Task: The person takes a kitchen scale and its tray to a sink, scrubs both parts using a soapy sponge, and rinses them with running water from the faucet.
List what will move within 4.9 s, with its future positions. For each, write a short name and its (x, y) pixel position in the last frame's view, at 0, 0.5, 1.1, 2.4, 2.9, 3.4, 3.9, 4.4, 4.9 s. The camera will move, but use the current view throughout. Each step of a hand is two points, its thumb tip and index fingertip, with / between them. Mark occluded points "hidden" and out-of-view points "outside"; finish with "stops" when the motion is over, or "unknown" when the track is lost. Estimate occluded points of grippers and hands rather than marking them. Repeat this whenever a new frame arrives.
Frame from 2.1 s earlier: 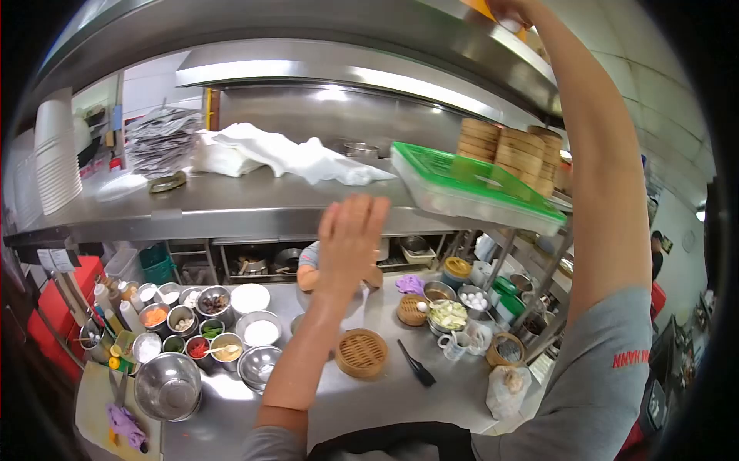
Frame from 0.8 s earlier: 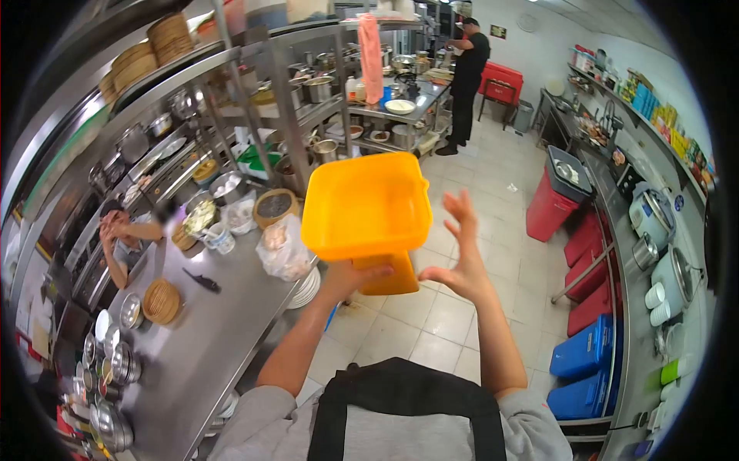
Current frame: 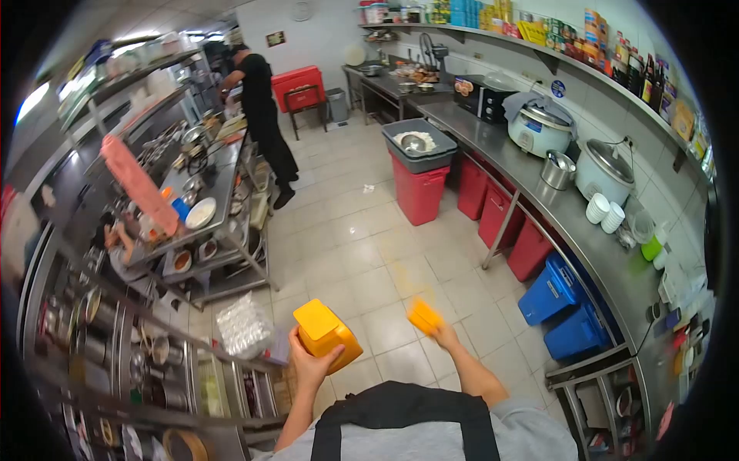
yellow kitchen scale base: (328, 337) (337, 202) (311, 157) (325, 81) (312, 83) (334, 68) (354, 66) (373, 67) (372, 67)
yellow plastic scale tray: (424, 316) (403, 240) (387, 188) (357, 94) (353, 80) (364, 75) (369, 65) (356, 58) (358, 61)
large stainless steel bowl: (372, 70) (372, 70) (372, 70) (372, 70) (372, 70) (373, 71) (384, 66) stops
left hand: (344, 349)/(305, 326) (349, 202)/(320, 191) (319, 156)/(299, 149) (326, 78)/(320, 78) (315, 80)/(307, 80) (335, 66)/(331, 65) (353, 64)/(351, 63) (369, 66)/(372, 63) (357, 60)/(358, 61)
right hand: (430, 335)/(434, 335) (458, 327)/(463, 336) (385, 194)/(391, 197) (365, 94)/(362, 93) (351, 76)/(356, 71) (363, 71)/(365, 71) (371, 63)/(373, 64) (356, 57)/(358, 58) (362, 59)/(362, 60)

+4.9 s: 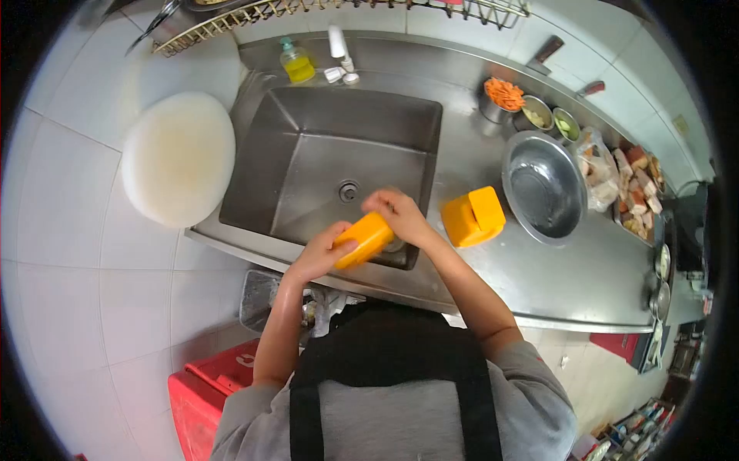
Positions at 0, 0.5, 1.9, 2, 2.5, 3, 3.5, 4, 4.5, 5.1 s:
yellow plastic scale tray: (363, 240) (308, 210) (291, 182) (295, 175) (322, 145) (311, 174) (306, 162) (315, 148) (300, 166) (291, 173)
grey-green scrub sponge: (380, 226) (377, 222) (336, 177) (313, 172) (300, 172) (322, 159) (305, 178) (291, 189) (312, 157) (333, 148)
left hand: (353, 238)/(356, 231) (273, 215)/(287, 208) (264, 183)/(277, 178) (267, 173)/(288, 169) (270, 152)/(309, 154) (262, 151)/(292, 169) (255, 155)/(286, 175) (250, 153)/(285, 174) (242, 154)/(281, 177) (250, 136)/(275, 156)
right hand: (372, 204)/(369, 205) (373, 241)/(378, 221) (349, 177)/(339, 165) (333, 170)/(325, 154) (314, 168)/(305, 148) (323, 156)/(318, 142) (316, 167)/(309, 153) (299, 175)/(293, 164) (317, 152)/(314, 138) (323, 140)/(326, 130)

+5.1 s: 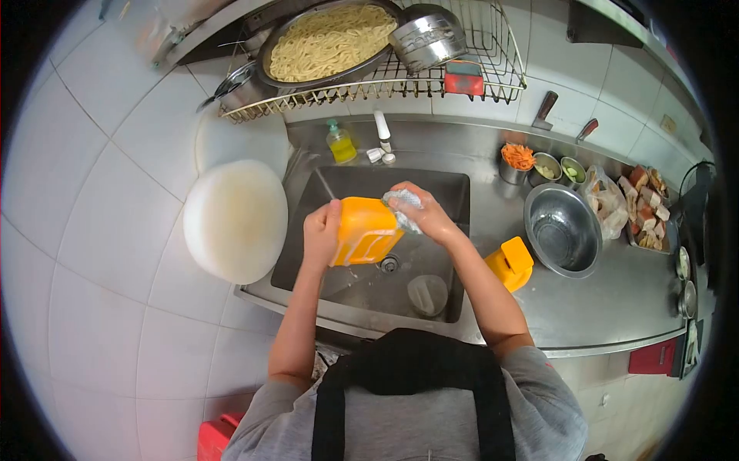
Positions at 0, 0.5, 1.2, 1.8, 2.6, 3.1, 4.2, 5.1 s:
yellow plastic scale tray: (365, 230) (365, 230) (356, 237) (364, 233) (367, 234) (373, 246) (375, 235) (374, 246)
grey-green scrub sponge: (403, 209) (386, 209) (373, 222) (384, 206) (374, 228) (370, 232) (388, 221) (387, 231)
left hand: (334, 198)/(349, 218) (334, 216)/(344, 238) (322, 222)/(337, 247) (324, 224)/(336, 248) (321, 215)/(348, 236) (324, 217)/(356, 230) (391, 247)/(377, 236) (389, 255)/(377, 245)
right hand: (389, 205)/(389, 197) (379, 206)/(381, 201) (364, 219)/(365, 214) (374, 211)/(375, 208) (368, 213)/(375, 207) (360, 230)/(368, 222) (378, 221)/(382, 214) (379, 226)/(382, 218)

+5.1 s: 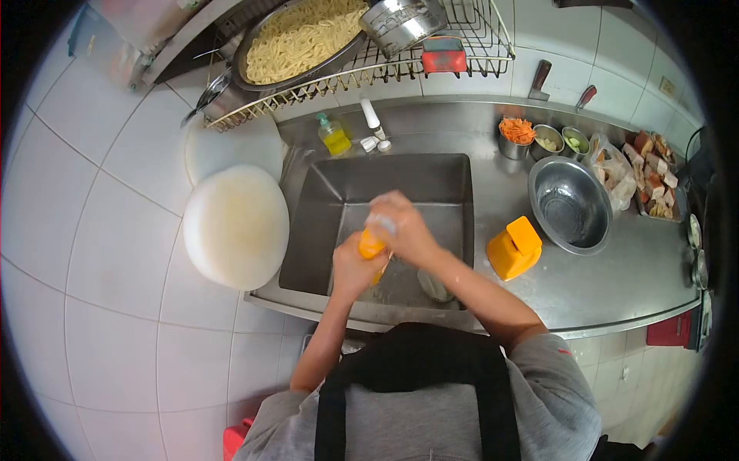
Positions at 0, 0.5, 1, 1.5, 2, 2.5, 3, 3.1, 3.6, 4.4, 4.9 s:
yellow plastic scale tray: (371, 242) (360, 246) (367, 250) (371, 253) (361, 237) (353, 224) (361, 233) (357, 228) (356, 227) (359, 230) (346, 223)
grey-green scrub sponge: (382, 225) (400, 218) (400, 218) (375, 222) (390, 200) (371, 222) (385, 208) (367, 225) (371, 222) (391, 196) (370, 219)
left hand: (387, 250)/(374, 240) (315, 224)/(333, 243) (328, 218)/(341, 241) (336, 215)/(350, 241) (320, 214)/(335, 237) (319, 211)/(339, 229) (316, 217)/(342, 232) (319, 216)/(344, 232) (318, 220)/(347, 230) (308, 216)/(333, 209) (299, 216)/(331, 221)
right hand: (373, 221)/(376, 212) (386, 215)/(386, 211) (382, 218)/(384, 213) (358, 230)/(359, 210) (374, 203)/(379, 188) (351, 215)/(359, 208) (369, 199)/(375, 195) (361, 209)/(366, 204) (357, 216)/(363, 211) (374, 215)/(372, 209) (366, 225)/(363, 224)

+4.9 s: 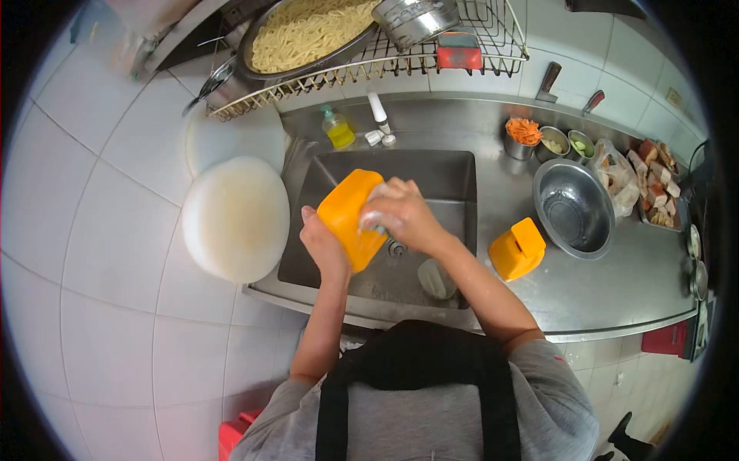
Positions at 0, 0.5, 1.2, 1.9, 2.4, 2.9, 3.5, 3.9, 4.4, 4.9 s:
yellow plastic scale tray: (351, 218) (355, 220) (364, 222) (377, 208) (366, 204) (375, 218) (363, 222) (377, 230) (379, 234) (381, 251)
grey-green scrub sponge: (376, 214) (383, 211) (403, 187) (415, 176) (377, 208) (394, 188) (402, 194) (403, 206) (417, 214) (389, 230)
left hand: (303, 209)/(336, 216) (303, 211)/(335, 213) (303, 220)/(336, 240) (382, 238)/(362, 227) (384, 226)/(363, 223) (388, 236)/(366, 232) (364, 241)/(348, 238) (349, 206)/(344, 226) (337, 207)/(337, 236) (368, 218)/(358, 237)
right hand: (372, 221)/(369, 219) (376, 214)/(374, 213) (386, 186)/(387, 180) (397, 164)/(400, 167) (366, 193)/(375, 184) (378, 192)/(380, 188) (380, 191)/(384, 188) (381, 206)/(385, 191) (398, 218)/(402, 201) (373, 244)/(375, 225)

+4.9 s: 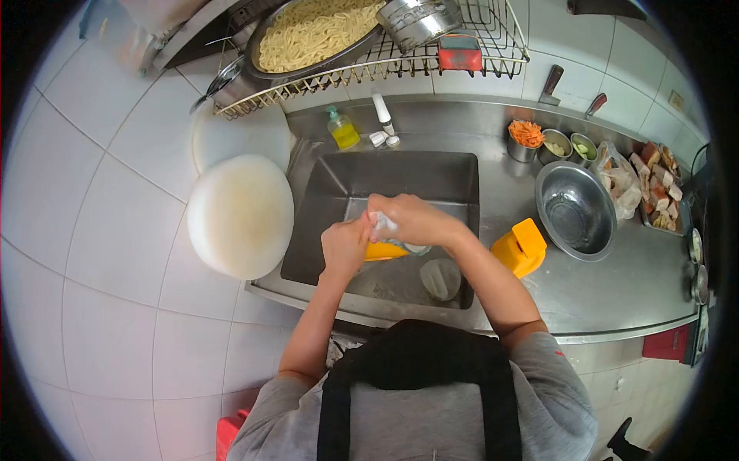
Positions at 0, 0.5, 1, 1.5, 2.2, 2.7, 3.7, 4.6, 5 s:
yellow plastic scale tray: (382, 248) (379, 237) (382, 249) (360, 303) (364, 289) (367, 285) (370, 287) (363, 290) (366, 292)
grey-green scrub sponge: (390, 227) (409, 216) (411, 229) (382, 281) (368, 272) (378, 267) (380, 270) (376, 275) (373, 272)
left hand: (370, 215)/(360, 234) (347, 212)/(344, 234) (356, 221)/(351, 241) (366, 300)/(343, 288) (377, 299)/(353, 293) (377, 297)/(356, 292) (376, 300)/(357, 294) (371, 305)/(350, 296) (373, 307)/(354, 292)
right hand: (374, 240)/(377, 222) (391, 226)/(393, 207) (389, 236)/(390, 225) (367, 264)/(373, 268) (360, 271)/(365, 270) (370, 266)/(373, 264) (374, 270)/(374, 268) (372, 275)/(370, 273) (367, 277)/(365, 271)

